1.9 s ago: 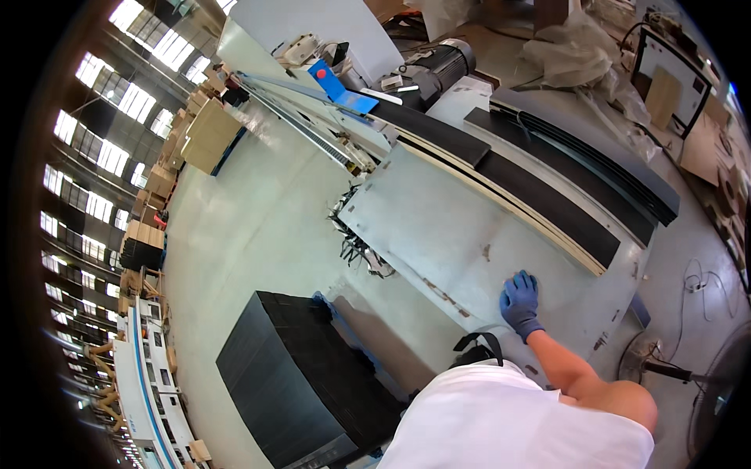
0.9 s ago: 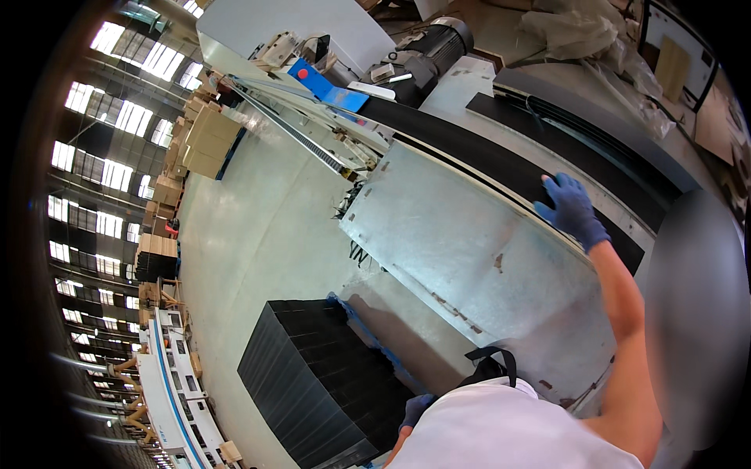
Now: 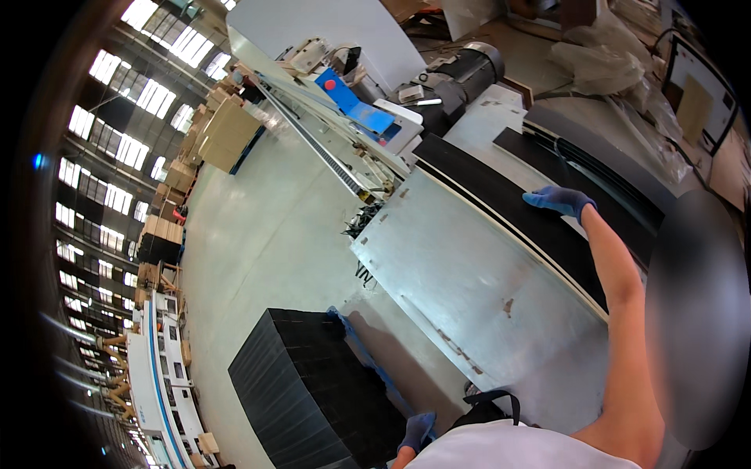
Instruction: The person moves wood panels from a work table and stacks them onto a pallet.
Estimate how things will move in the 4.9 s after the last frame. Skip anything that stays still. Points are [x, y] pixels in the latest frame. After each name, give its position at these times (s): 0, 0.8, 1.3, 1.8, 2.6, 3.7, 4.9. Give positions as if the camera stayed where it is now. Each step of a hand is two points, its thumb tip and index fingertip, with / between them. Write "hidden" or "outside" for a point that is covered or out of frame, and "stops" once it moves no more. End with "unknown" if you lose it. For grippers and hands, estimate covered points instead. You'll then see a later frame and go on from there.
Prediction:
stack of long black wood panels: [540, 229] [511, 301] [464, 364] [453, 357] [500, 382] [551, 412] [528, 370]
left hand: [434, 419]/[433, 421] [437, 392]/[438, 394] [369, 341]/[385, 332] [374, 334]/[386, 333] [383, 316]/[394, 327] [393, 376]/[399, 379] [433, 292]/[445, 280]
right hand: [526, 198]/[532, 209] [508, 298]/[507, 284] [501, 382]/[496, 362] [504, 378]/[503, 359] [676, 373]/[674, 373] [670, 353]/[662, 361] [685, 407]/[687, 392]

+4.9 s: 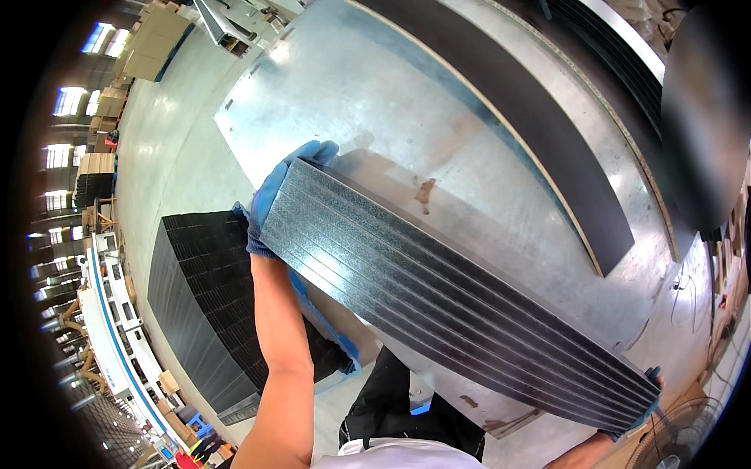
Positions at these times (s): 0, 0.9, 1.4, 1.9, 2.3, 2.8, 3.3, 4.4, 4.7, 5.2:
stack of long black wood panels: [458, 311] [435, 414] [410, 462] [358, 464] [325, 447] [316, 413] hidden hidden hidden hidden
left hand: [286, 161]/[316, 143] [303, 406]/[305, 397] outside outside [295, 466]/[296, 466] [273, 422]/[277, 420] [271, 412]/[276, 410] [258, 403]/[261, 399] stops
right hand: [656, 396]/[660, 376] [656, 334]/[642, 331] [550, 350]/[545, 353] [369, 374]/[373, 377] [338, 374]/[340, 378] [363, 360]/[365, 362] [373, 351]/[373, 351] [346, 347]/[346, 346] [346, 349]/[346, 349] [365, 335]/[364, 338]

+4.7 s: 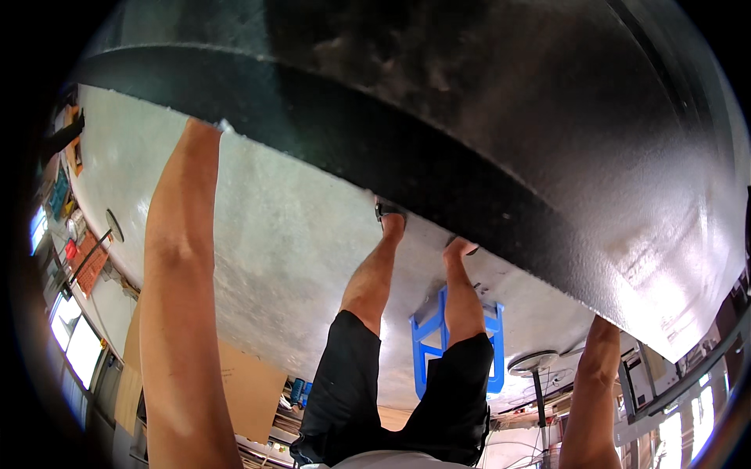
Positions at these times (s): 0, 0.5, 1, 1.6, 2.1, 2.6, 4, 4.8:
left hand: [228, 53]/[247, 50] [224, 65]/[244, 61] [354, 277]/[353, 282] [359, 312]/[363, 297] [382, 290]/[385, 290] [489, 364]/[496, 357] [631, 281]/[628, 277] [724, 258]/[724, 263]
right hand: [635, 279]/[628, 271] [622, 264]/[614, 260] [511, 335]/[505, 332] [542, 377]/[538, 371] outside unknown

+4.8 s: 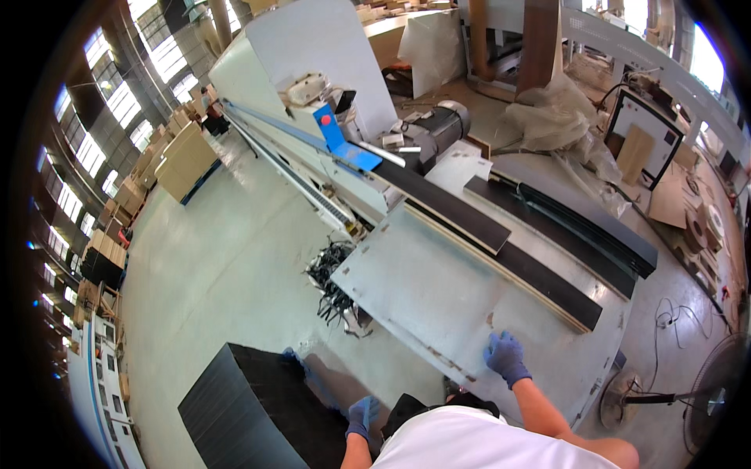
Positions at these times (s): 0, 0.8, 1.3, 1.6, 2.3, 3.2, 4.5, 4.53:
left hand: [369, 399]/[370, 403] [407, 322]/[388, 301] [410, 325]/[388, 301] [414, 324]/[390, 301] [410, 325]/[388, 299] [401, 326]/[378, 298] [408, 324]/[381, 302] [408, 323]/[380, 302]
right hand: [488, 350]/[493, 343] [479, 364]/[494, 334] [470, 367]/[498, 331] [472, 366]/[501, 330] [469, 366]/[500, 329] [459, 363]/[487, 328] [470, 356]/[486, 333] [471, 356]/[486, 333]

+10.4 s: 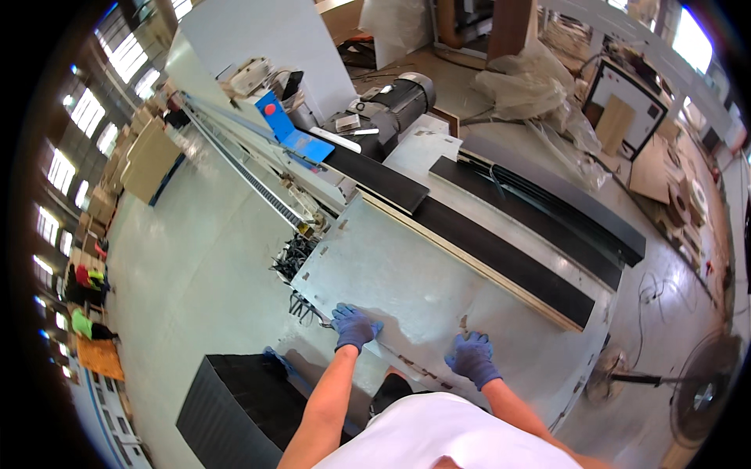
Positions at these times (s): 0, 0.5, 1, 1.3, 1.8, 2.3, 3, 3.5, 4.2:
left hand: [379, 325]/[346, 305] [387, 321]/[354, 304] [390, 321]/[361, 306] [375, 309]/[362, 303] [342, 283]/[326, 272] stops
right hand: [450, 357]/[462, 336] [457, 355]/[466, 334] [459, 352]/[475, 328] [460, 348]/[478, 329] [472, 373]/[496, 350] [489, 363]/[511, 352] [476, 366]/[489, 358] [404, 211]/[405, 196] [448, 234]/[455, 201]

